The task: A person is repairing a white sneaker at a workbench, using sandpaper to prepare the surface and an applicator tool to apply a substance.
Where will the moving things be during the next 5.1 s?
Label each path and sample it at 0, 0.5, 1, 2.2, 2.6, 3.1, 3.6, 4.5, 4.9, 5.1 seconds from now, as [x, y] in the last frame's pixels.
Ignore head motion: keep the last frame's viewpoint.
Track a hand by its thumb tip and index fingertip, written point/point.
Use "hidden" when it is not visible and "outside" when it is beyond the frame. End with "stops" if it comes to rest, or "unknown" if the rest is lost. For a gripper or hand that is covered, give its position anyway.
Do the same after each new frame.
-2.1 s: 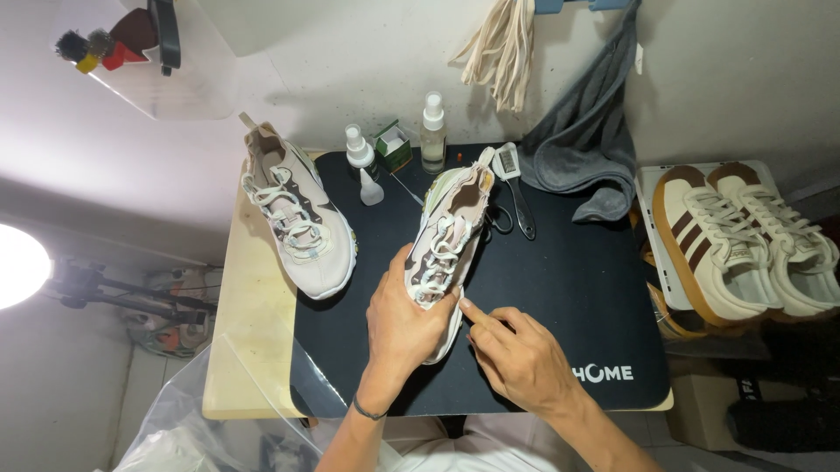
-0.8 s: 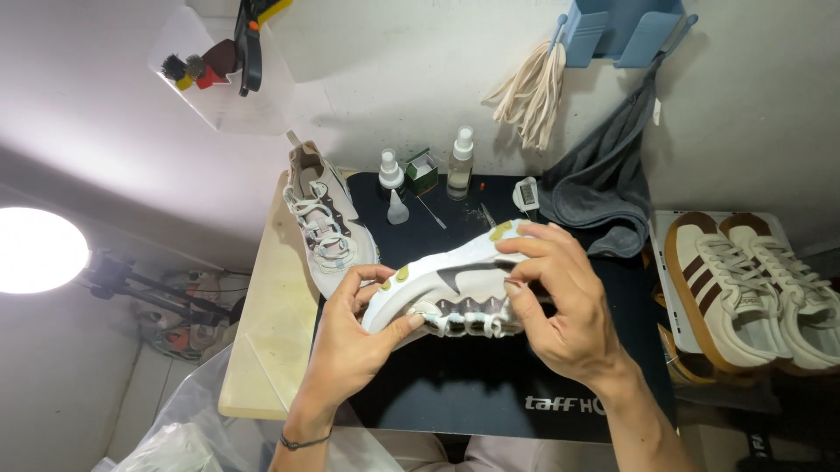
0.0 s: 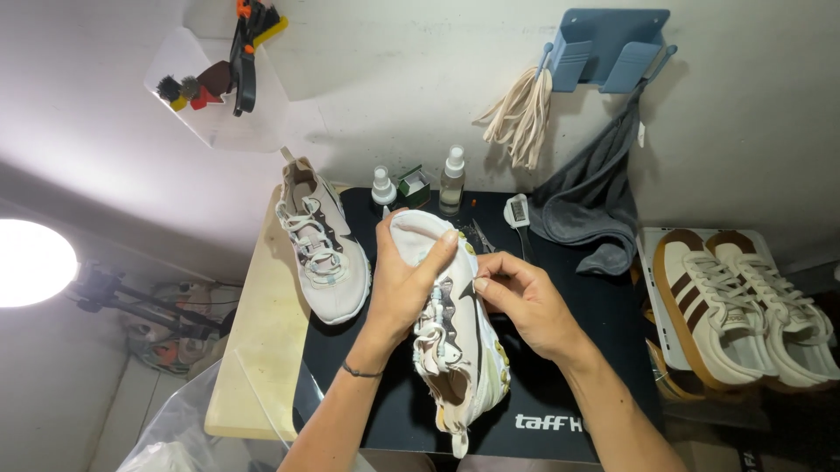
white sneaker with dark side markings: [453, 328] [436, 326] [441, 343] [436, 356] [429, 358] [431, 358] [431, 358] [426, 365] stops
small piece of sandpaper: [475, 283] [477, 292] [478, 278] [469, 293] [466, 295] [470, 297] [467, 296] [464, 308] [465, 315] [462, 316]
left hand: [459, 230]/[407, 209] [483, 262]/[440, 234] [463, 282]/[432, 261] [460, 330]/[435, 244] [466, 317]/[419, 236] [454, 307]/[427, 247] [474, 315]/[425, 240] [443, 325]/[433, 256] [439, 328]/[438, 267] [439, 328]/[440, 271]
right hand: [472, 281]/[478, 288] [479, 287]/[484, 292] [474, 284]/[476, 291] [465, 297]/[465, 300] [466, 293]/[468, 297] [464, 297]/[468, 301] [466, 298]/[470, 301] [467, 310]/[469, 314] [464, 318]/[465, 329] [463, 319]/[467, 330]

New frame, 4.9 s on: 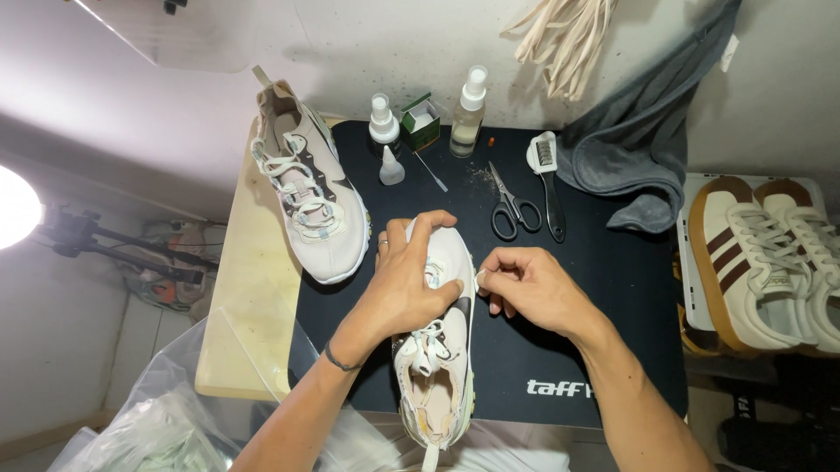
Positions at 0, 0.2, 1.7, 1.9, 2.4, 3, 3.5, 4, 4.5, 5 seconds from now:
small piece of sandpaper: [479, 278] [476, 279] [474, 292] [474, 297] [475, 291] [473, 283] [477, 267] [471, 255] [472, 264] [470, 255]
right hand: [479, 282]/[479, 294] [477, 283]/[481, 296] [474, 294]/[486, 305] [477, 300]/[485, 313] [474, 296]/[487, 304] [478, 286]/[490, 294] [485, 273]/[493, 281] [471, 260]/[485, 268] [473, 268]/[490, 278] [474, 257]/[490, 269]

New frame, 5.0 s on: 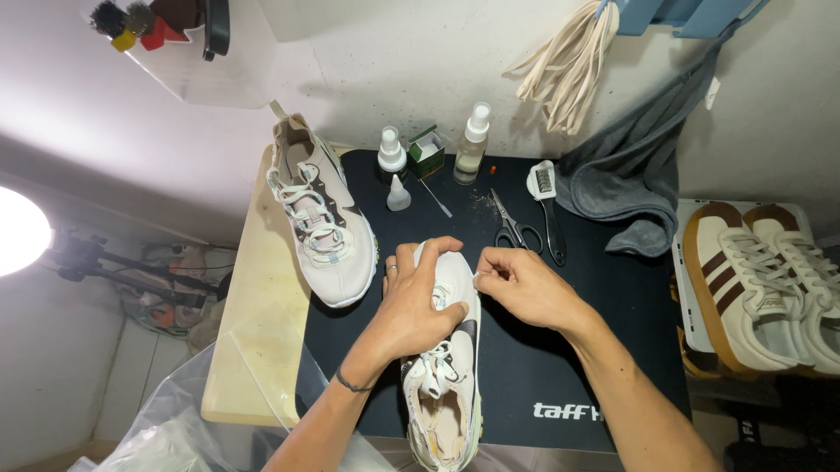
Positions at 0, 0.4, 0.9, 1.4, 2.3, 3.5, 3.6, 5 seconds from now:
small piece of sandpaper: [475, 278] [477, 288] [479, 299] [479, 309] [478, 287] [480, 309] [479, 321] [480, 312]
right hand: [480, 280]/[495, 291] [480, 292]/[497, 302] [483, 301]/[495, 313] [481, 311]/[495, 324] [480, 290]/[496, 299] [484, 314]/[494, 326] [480, 325]/[495, 335] [483, 318]/[495, 327]

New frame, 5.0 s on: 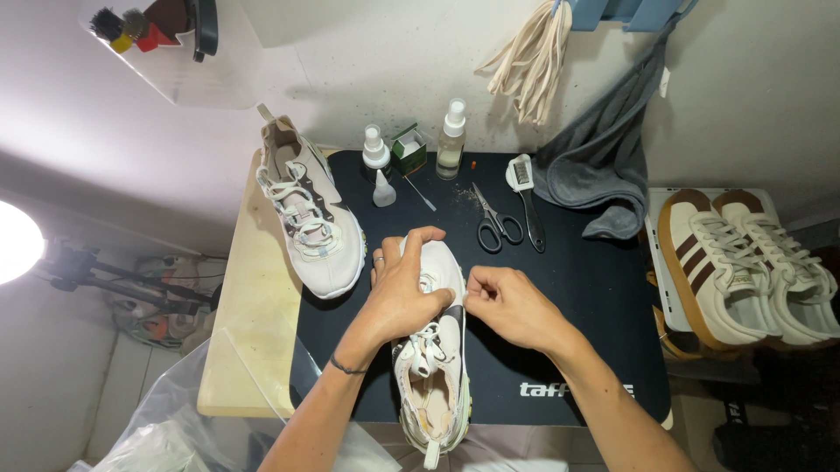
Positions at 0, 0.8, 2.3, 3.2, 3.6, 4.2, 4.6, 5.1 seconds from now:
left hand: [443, 301]/[438, 236] [455, 298]/[461, 250] [454, 301]/[443, 278] stops
right hand: [468, 301]/[479, 309] [478, 292]/[488, 288] [477, 292]/[464, 291] [475, 290]/[468, 279] [470, 298]/[469, 291] [462, 305]/[467, 310] [465, 310]/[475, 322] [464, 314]/[471, 327]

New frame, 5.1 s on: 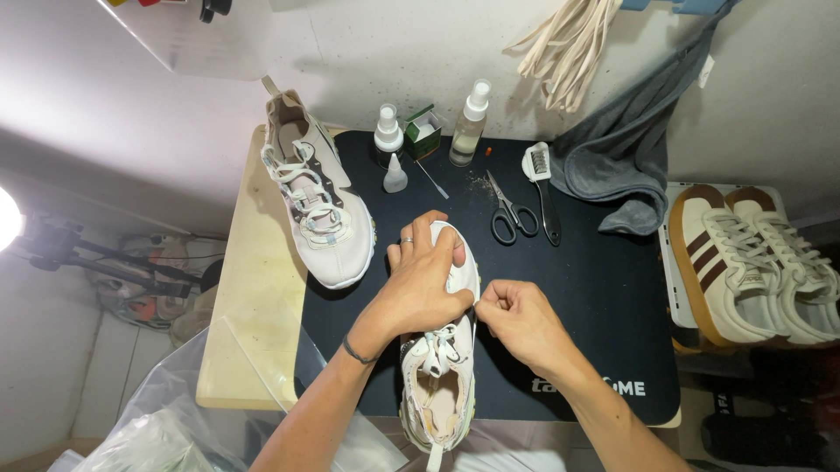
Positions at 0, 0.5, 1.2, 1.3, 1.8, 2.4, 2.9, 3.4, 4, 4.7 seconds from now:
small piece of sandpaper: [476, 305] [478, 302] [481, 312] [479, 306] [478, 300] [480, 291] [481, 282] [479, 278] [478, 280] [476, 265]
right hand: [479, 308]/[486, 322] [483, 304]/[488, 320] [487, 317]/[498, 331] [484, 309]/[489, 325] [485, 304]/[486, 319] [485, 296]/[490, 313] [485, 289]/[486, 299] [482, 283]/[486, 292] [483, 287]/[487, 297] [481, 271]/[485, 278]

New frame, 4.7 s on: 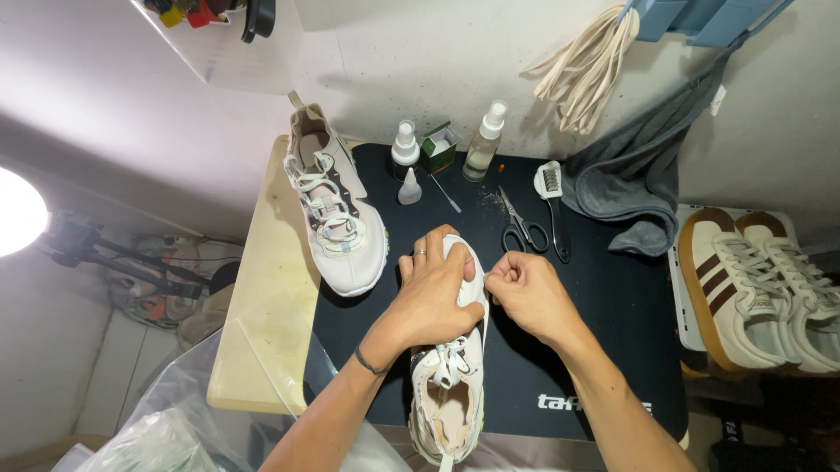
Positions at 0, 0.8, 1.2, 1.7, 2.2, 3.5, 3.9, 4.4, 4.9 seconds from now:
small piece of sandpaper: [486, 278] [487, 309] [486, 314] [489, 325] [487, 322] [485, 284] [489, 288] [488, 298] [489, 298]
right hand: [491, 283]/[494, 291] [490, 314]/[499, 324] [492, 319]/[496, 327] [498, 331]/[505, 339] [494, 329]/[494, 337] [491, 292]/[493, 299] [492, 295]/[495, 302] [491, 304]/[495, 312] [491, 304]/[496, 311]

